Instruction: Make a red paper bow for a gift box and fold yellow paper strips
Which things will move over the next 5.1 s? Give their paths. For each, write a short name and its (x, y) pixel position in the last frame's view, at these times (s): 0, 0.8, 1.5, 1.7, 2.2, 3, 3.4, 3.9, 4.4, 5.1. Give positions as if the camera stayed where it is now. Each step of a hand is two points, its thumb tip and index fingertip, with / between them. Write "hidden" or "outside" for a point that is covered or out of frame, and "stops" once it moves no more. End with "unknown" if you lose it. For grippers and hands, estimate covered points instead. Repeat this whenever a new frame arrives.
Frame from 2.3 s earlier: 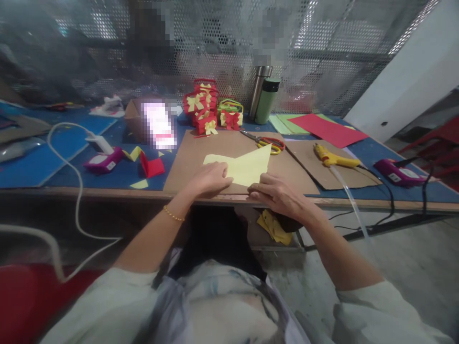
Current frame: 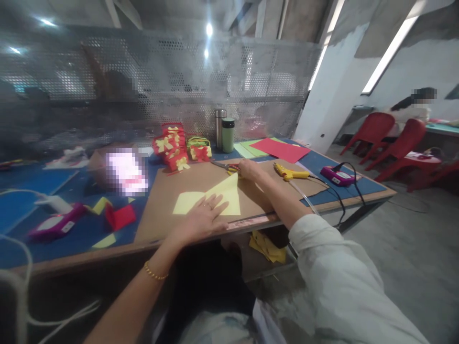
metal craft knife: hidden hidden hidden hidden (234, 160) (249, 196) (252, 193) (255, 199) (253, 216) (255, 219)
left hand: (228, 225)/(228, 204) (230, 224)/(229, 205) (230, 225)/(229, 205) (231, 224)/(229, 205) (233, 224)/(230, 204) (231, 224)/(225, 200) (231, 225)/(226, 201) (231, 225)/(226, 202) (233, 228)/(226, 204) (224, 210)/(225, 202)
right hand: (239, 171)/(239, 169) (247, 172)/(244, 170) (240, 162)/(243, 159) (228, 164)/(231, 165) (235, 162)/(238, 162) (260, 196)/(255, 197) (265, 195)/(256, 194) (267, 200)/(258, 199) (256, 216)/(250, 218) (258, 221)/(248, 215)

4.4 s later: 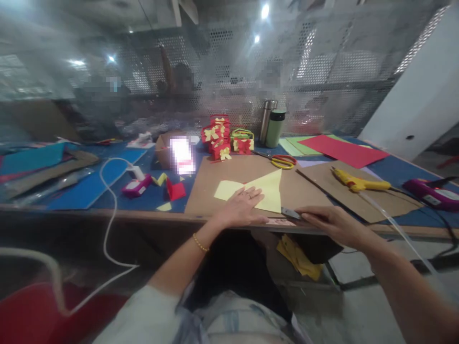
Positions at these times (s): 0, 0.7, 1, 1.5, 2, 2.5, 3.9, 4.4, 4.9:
metal craft knife: (296, 215) (298, 219) (297, 218) (299, 221) (297, 220) (296, 219) (290, 220) (288, 219) (285, 219)
left hand: (270, 222)/(265, 197) (264, 202)/(264, 195) (261, 201)/(264, 195) (262, 201)/(265, 195) (259, 202)/(265, 195) stops
right hand: (300, 215)/(291, 217) (301, 222)/(289, 213) (303, 222)/(290, 212) (308, 226)/(292, 217) (302, 224)/(288, 215) (303, 225)/(289, 217) (298, 224)/(283, 219) (296, 223)/(283, 222) (293, 223)/(278, 217)

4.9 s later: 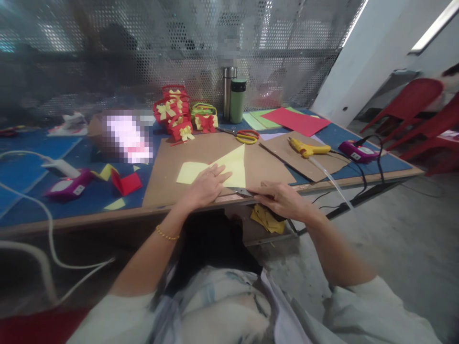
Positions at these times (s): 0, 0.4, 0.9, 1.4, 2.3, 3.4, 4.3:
left hand: (221, 184)/(230, 175) (223, 181)/(230, 170) (207, 178)/(216, 179) (199, 181)/(201, 171) (211, 179)/(206, 176) (211, 180)/(216, 177) (207, 177)/(217, 175)

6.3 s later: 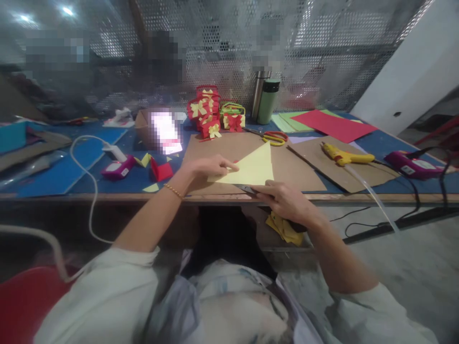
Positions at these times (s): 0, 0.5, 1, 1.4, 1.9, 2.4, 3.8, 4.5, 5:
metal craft knife: (250, 191) (248, 192) (245, 190) (243, 190) (241, 191) (238, 190) (230, 189) (227, 191) (280, 176)
left hand: (225, 174)/(239, 171) (225, 175)/(238, 173) (224, 176)/(239, 173) (225, 176)/(239, 174) (224, 176)/(239, 173) (224, 177)/(240, 174) (225, 176)/(239, 174) (225, 176)/(239, 174) (232, 187)/(237, 170)
right hand: (259, 194)/(249, 193) (257, 193)/(246, 192) (254, 192)/(244, 192) (253, 193)/(244, 193) (250, 193)/(241, 192) (247, 193)/(239, 192) (238, 192)/(228, 189) (237, 194)/(227, 188) (290, 185)/(277, 178)

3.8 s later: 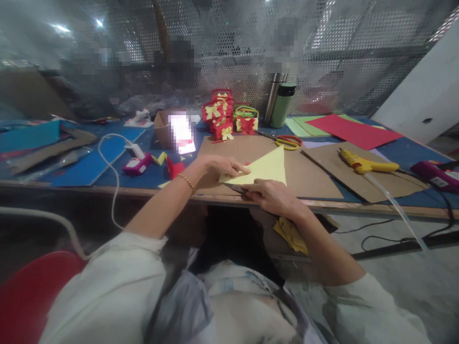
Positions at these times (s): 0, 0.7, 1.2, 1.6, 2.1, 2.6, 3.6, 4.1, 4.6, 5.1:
yellow paper sheet: (265, 169) (266, 169) (264, 170) (266, 170) (262, 170) (254, 163) (265, 128) (261, 132) (260, 135) (255, 133)
yellow paper strip: hidden hidden hidden hidden hidden hidden (147, 143) (164, 162) (161, 168) (158, 168)
metal craft knife: (240, 190) (238, 191) (299, 178) (301, 167) hidden hidden hidden hidden hidden hidden
left hand: (236, 177)/(250, 175) (236, 177)/(250, 175) (243, 188)/(248, 171) (244, 185)/(243, 170) (237, 175)/(240, 174) (225, 167)/(231, 165) (142, 161)/(142, 153) (157, 172)/(151, 171) (153, 178)/(158, 179) (222, 153)/(217, 145)
right hand: (249, 193)/(239, 190) (248, 195)/(237, 188) (303, 189)/(290, 182) (297, 172)/(302, 174) (271, 145)/(263, 147) (265, 143)/(270, 147) (292, 127)/(293, 131) (288, 129)/(289, 133) (286, 131)/(286, 133) (283, 131)/(284, 136)

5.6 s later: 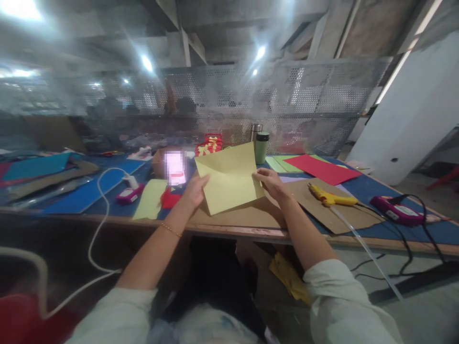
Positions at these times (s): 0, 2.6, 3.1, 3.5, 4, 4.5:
yellow paper sheet: (229, 178) (241, 200) (239, 197) (240, 199) (239, 197) (239, 207)
left hand: (214, 176)/(213, 170) (214, 202)/(215, 203) unknown
right hand: (251, 175)/(255, 178) (262, 210)/(265, 215) (265, 205)/(269, 208) (262, 205)/(264, 193) (265, 201)/(266, 196) (265, 210)/(266, 207)

